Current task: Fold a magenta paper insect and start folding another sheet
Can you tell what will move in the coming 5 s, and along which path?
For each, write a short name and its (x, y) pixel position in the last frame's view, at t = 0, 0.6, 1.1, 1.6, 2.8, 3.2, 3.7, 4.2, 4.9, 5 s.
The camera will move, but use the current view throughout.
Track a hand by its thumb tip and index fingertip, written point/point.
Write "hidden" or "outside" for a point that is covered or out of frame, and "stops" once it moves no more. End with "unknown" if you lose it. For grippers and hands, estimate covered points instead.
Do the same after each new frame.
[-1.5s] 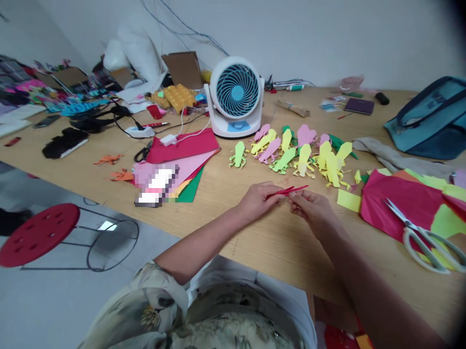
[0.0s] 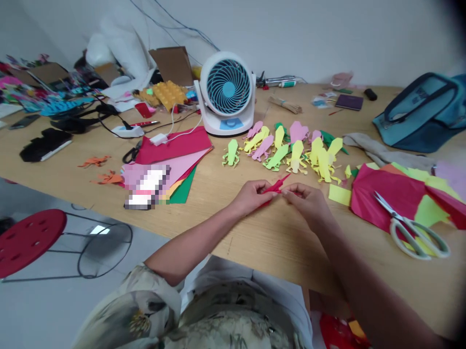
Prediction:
magenta folded paper insect: (276, 186) (271, 199) (273, 195) (270, 199) (276, 198) (274, 199) (276, 199) (274, 195) stops
left hand: (282, 194)/(275, 197) (284, 196)/(278, 197) (278, 187)/(273, 185) (279, 188)/(269, 187) (283, 190)/(272, 189) (279, 191)/(274, 188) (283, 191)/(277, 185) (280, 189)/(276, 181) (279, 184)/(275, 181) (278, 183)/(275, 179)
right hand: (280, 191)/(283, 194) (280, 192)/(281, 196) (272, 194)/(276, 196) (271, 198)/(271, 200) stops

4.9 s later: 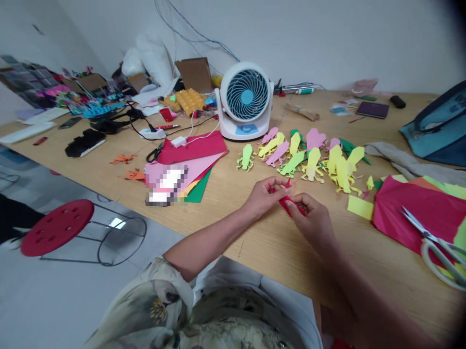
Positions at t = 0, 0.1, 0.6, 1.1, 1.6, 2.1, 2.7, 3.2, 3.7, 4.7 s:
magenta folded paper insect: (286, 201) (286, 201) (291, 199) (292, 204) (292, 205) (292, 207) (292, 207) (293, 207) (294, 205) (294, 203)
left hand: (293, 190)/(289, 187) (293, 189)/(290, 185) (290, 181)/(291, 189) (297, 196)/(286, 197) (299, 196)/(288, 198) (296, 198)/(283, 199) (296, 199)/(283, 201) (297, 196)/(286, 199) (297, 198)/(286, 197) (293, 197)/(289, 195)
right hand: (285, 202)/(287, 207) (285, 201)/(287, 207) (290, 195)/(292, 203) (292, 195)/(292, 200) (293, 195)/(294, 199) (287, 200)/(293, 201) (286, 201)/(294, 202) (288, 199)/(294, 200) (288, 197)/(294, 199) (288, 200)/(289, 200)

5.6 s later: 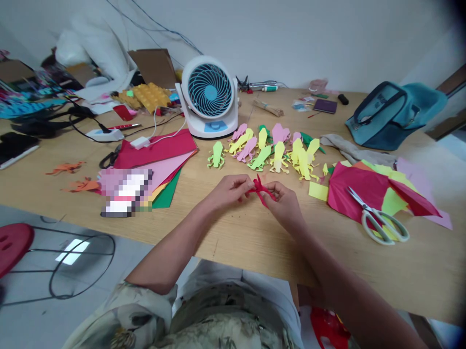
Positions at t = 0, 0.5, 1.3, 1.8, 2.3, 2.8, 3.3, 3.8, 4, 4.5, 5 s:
magenta folded paper insect: (261, 191) (261, 195) (259, 196) (260, 199) (259, 204) (262, 202) (258, 203) (259, 202) stops
left hand: (258, 186)/(255, 194) (257, 191)/(255, 192) (256, 192)/(249, 195) (256, 193)/(248, 199) (255, 197)/(248, 202) (258, 192)/(254, 195) (258, 196)/(254, 197) (258, 194)/(254, 198) (259, 195)/(251, 199) (255, 185)/(252, 193) (263, 192)/(257, 192)
right hand: (259, 193)/(260, 191) (257, 192)/(259, 191) (254, 193)/(258, 193) (253, 193)/(259, 196) (251, 200)/(257, 205) (253, 195)/(257, 200) (251, 199)/(254, 201) (253, 199)/(257, 206) (253, 200)/(256, 206) (251, 199)/(253, 204) (253, 195)/(256, 199)

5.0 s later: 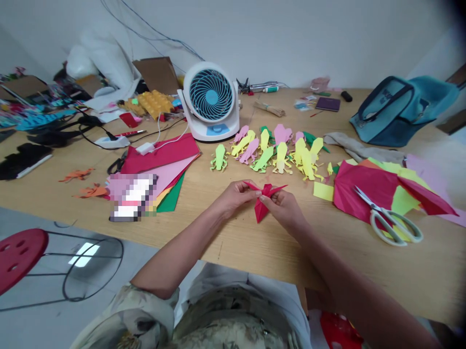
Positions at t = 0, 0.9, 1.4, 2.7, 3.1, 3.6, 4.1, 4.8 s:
magenta folded paper insect: (263, 202) (257, 194) (257, 197) (255, 196) (255, 196) (255, 196) (254, 193) (260, 199)
right hand: (256, 197)/(259, 201) (266, 187)/(268, 191) (264, 189)/(269, 193) (270, 190)/(267, 197) (271, 192)/(271, 199) (273, 189)/(274, 201) (263, 192)/(263, 187) (260, 192)/(262, 192)

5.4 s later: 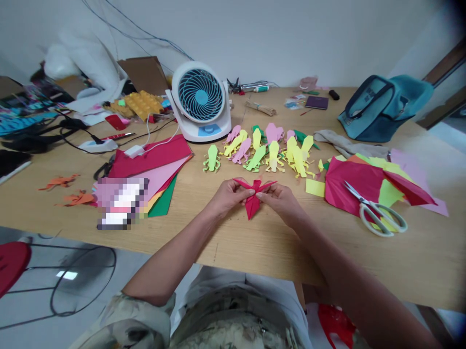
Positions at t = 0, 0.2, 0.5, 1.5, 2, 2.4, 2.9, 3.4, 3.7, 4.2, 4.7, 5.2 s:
left hand: (261, 192)/(250, 193) (261, 192)/(251, 193) (259, 191)/(252, 190) (258, 190)/(259, 182) (253, 182)/(251, 187) (253, 186)/(248, 191) (250, 181)/(248, 190) (262, 200)/(272, 192) (262, 202)/(271, 189) (256, 186)/(250, 187) (259, 188)/(250, 189) (260, 190)/(252, 188)
right hand: (255, 193)/(257, 193) (254, 194)/(255, 192) (254, 194)/(255, 192) (257, 192)/(258, 185) (251, 198)/(260, 190) (252, 203)/(258, 192) (250, 204)/(259, 191) (259, 201)/(255, 194) (260, 204)/(257, 201) (258, 191)/(258, 186) stops

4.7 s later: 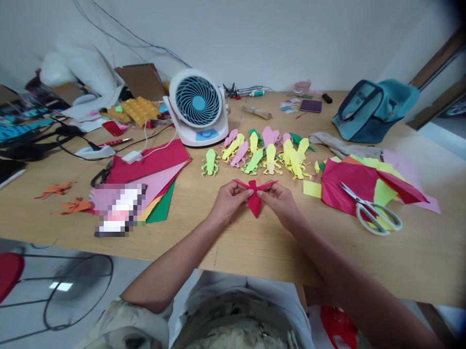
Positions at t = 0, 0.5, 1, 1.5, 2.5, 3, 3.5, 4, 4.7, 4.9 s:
left hand: (257, 191)/(249, 192) (259, 193)/(250, 191) (258, 193)/(254, 193) (259, 193)/(256, 193) (253, 186)/(246, 192) (254, 187)/(246, 187) (257, 190)/(250, 189) (242, 194)/(248, 190) (253, 191)/(251, 190) (252, 191)/(251, 191)
right hand: (255, 191)/(257, 189) (255, 191)/(257, 191) (257, 188)/(260, 190) (258, 187)/(261, 190) (252, 192)/(253, 190) (253, 193)/(252, 188) (252, 193)/(251, 192) (265, 195)/(258, 193) (253, 194)/(254, 195) (253, 194)/(256, 195)

